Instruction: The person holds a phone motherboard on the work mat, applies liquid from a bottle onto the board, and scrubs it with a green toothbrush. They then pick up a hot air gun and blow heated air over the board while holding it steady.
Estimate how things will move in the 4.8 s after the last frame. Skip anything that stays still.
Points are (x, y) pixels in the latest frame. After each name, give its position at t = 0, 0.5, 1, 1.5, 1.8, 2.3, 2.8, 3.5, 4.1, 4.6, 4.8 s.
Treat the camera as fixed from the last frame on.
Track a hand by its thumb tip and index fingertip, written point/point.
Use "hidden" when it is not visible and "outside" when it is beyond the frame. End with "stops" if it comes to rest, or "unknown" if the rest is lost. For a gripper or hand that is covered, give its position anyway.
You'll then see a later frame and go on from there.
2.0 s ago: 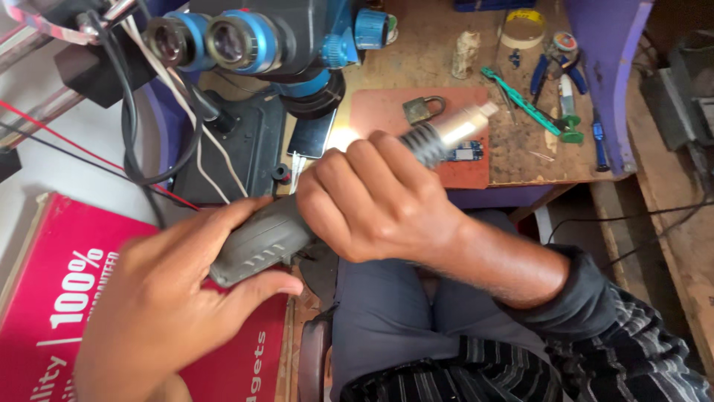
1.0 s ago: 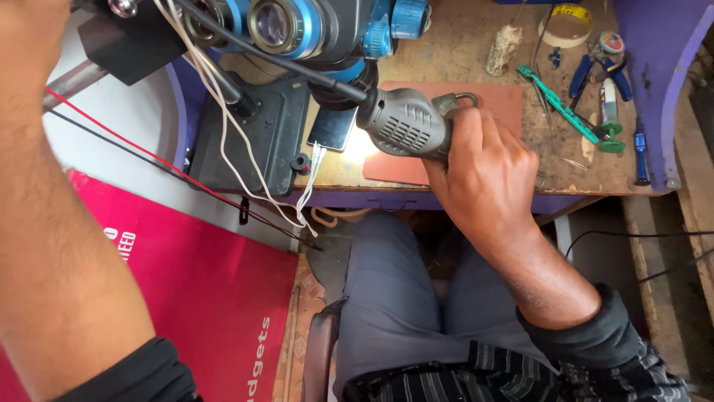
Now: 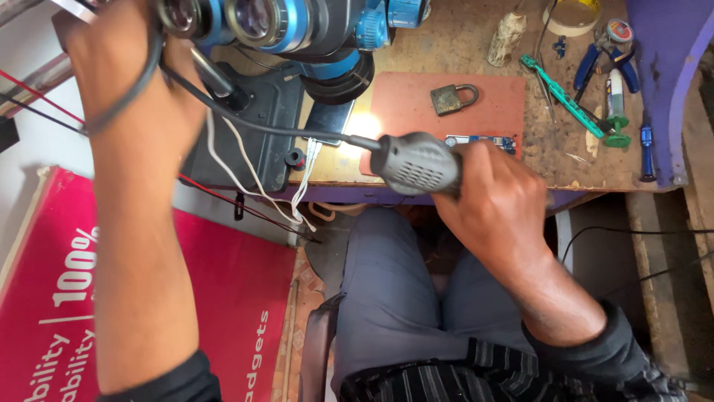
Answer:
grey hot air gun with cord: (463, 173) (603, 211) outside outside outside (676, 240) (592, 234) (564, 226) (560, 224) (558, 221) (552, 224)
blue phone motherboard: (474, 146) (474, 146) (474, 146) (474, 146) (474, 146) (483, 138) stops
right hand: (443, 177)/(462, 160) (554, 192)/(586, 187) (710, 152)/outside outside outside (649, 236)/(682, 211) (557, 222)/(573, 213) (528, 218)/(543, 213) (524, 218)/(538, 211) (522, 213)/(536, 207) (518, 218)/(532, 211)

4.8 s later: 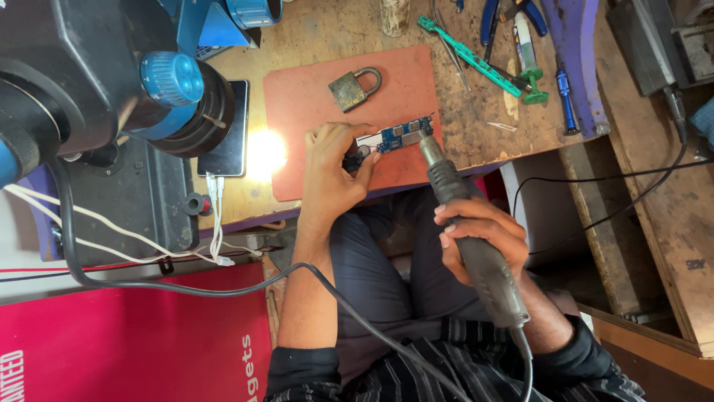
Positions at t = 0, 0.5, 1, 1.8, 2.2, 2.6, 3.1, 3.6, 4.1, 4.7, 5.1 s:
grey hot air gun with cord: (477, 238) (479, 239) (478, 235) (480, 235) (484, 235) (486, 237) (477, 243) (475, 244) (470, 261) (447, 251) (454, 247)
right hand: (443, 236)/(453, 229) (446, 236)/(456, 229) (444, 233)/(454, 226) (445, 233)/(456, 226) (449, 231)/(460, 224) (451, 231)/(462, 226) (443, 237)/(452, 232) (441, 240)/(451, 235) (441, 255)/(448, 252) (418, 253)/(424, 246) (429, 248)/(434, 243)

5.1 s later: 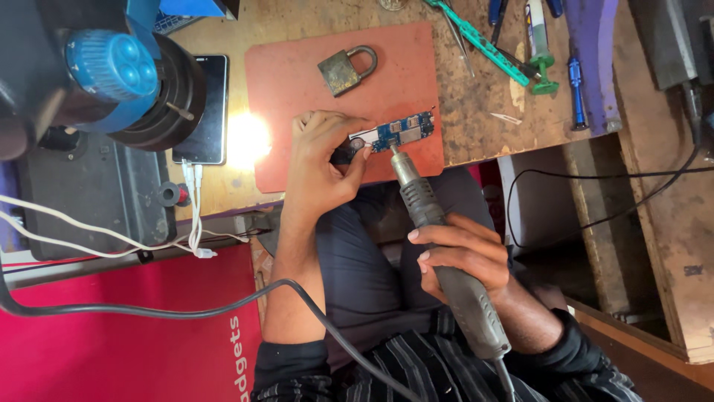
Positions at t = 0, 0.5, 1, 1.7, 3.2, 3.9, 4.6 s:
grey hot air gun with cord: (451, 259) (471, 261) (462, 262) (471, 253) stops
right hand: (423, 258)/(428, 254) (439, 253)/(447, 253) (432, 260)/(439, 257) (438, 248)/(446, 247) stops

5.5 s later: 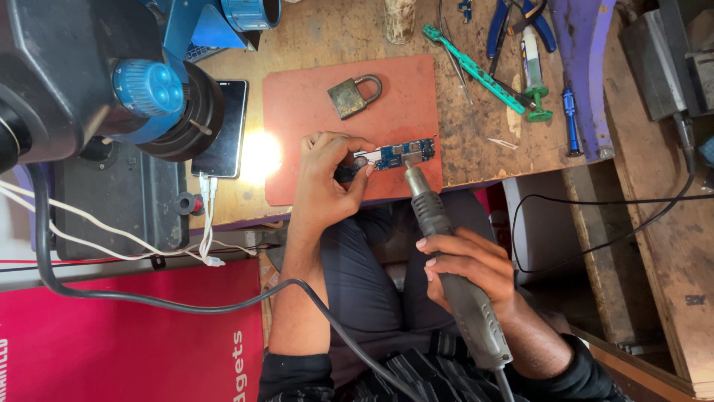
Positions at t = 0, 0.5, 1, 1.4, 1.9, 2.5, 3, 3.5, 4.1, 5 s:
grey hot air gun with cord: (459, 269) (462, 266) (459, 267) (456, 270) (442, 269) stops
left hand: (368, 170)/(369, 149) (367, 170)/(369, 147) (367, 170)/(367, 145) (366, 170)/(366, 140) (367, 169)/(364, 137) (366, 170)/(363, 135) (368, 170)/(368, 146) (356, 158)/(362, 140) (351, 160)/(363, 148) (352, 162)/(364, 148)
right hand: (427, 266)/(432, 261) (430, 261)/(435, 258) (428, 263)/(434, 259) (424, 268)/(429, 263) (415, 274)/(417, 267) (412, 273)/(417, 267) (415, 272)/(417, 266) (420, 268)/(423, 265) (416, 273)/(419, 269) (416, 272)/(419, 264)

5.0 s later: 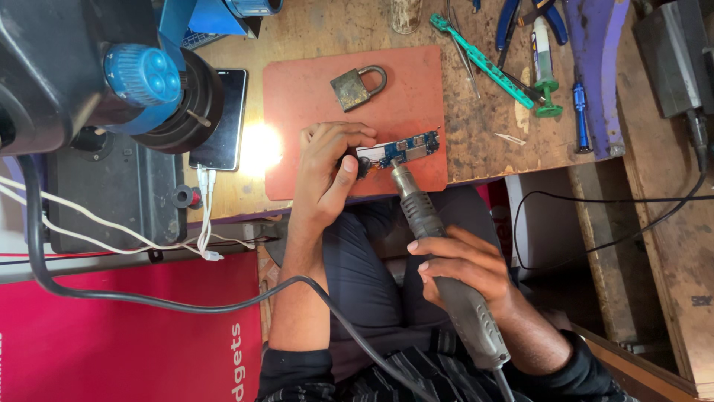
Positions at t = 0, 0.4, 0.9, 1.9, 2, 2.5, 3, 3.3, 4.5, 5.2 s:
grey hot air gun with cord: (451, 268) (448, 268) (450, 267) (475, 265) (476, 265) (475, 266) (468, 265) (465, 263) (474, 266) (474, 266)
left hand: (358, 157)/(370, 142) (359, 159)/(369, 142) (360, 158)/(370, 143) (373, 160)/(359, 122) (368, 158)/(352, 112) (361, 149)/(346, 105) (362, 150)/(350, 107) stops
right hand: (421, 272)/(425, 263) (417, 278)/(423, 265) (420, 274)/(426, 264) (438, 262)/(445, 256) (438, 265)/(445, 256) (440, 265)/(446, 259) (440, 273)/(445, 263) (435, 279)/(437, 264) (441, 261)/(447, 260) (441, 264)/(446, 260)

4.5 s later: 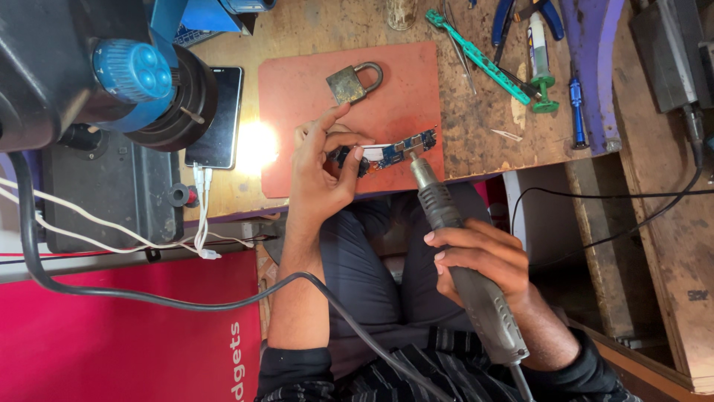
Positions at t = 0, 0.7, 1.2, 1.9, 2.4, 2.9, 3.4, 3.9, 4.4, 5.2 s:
grey hot air gun with cord: (470, 261) (470, 262) (477, 258) (487, 254) (486, 255) (487, 254) (484, 261) (481, 258) (487, 255) (490, 258)
right hand: (437, 257)/(443, 256) (438, 260)/(442, 256) (440, 261)/(448, 252) (451, 255)/(457, 247) (450, 256)/(458, 250) (451, 257)/(457, 251) (449, 257)/(456, 253) (444, 256)/(451, 250) (450, 257)/(457, 248) (452, 255)/(460, 250)

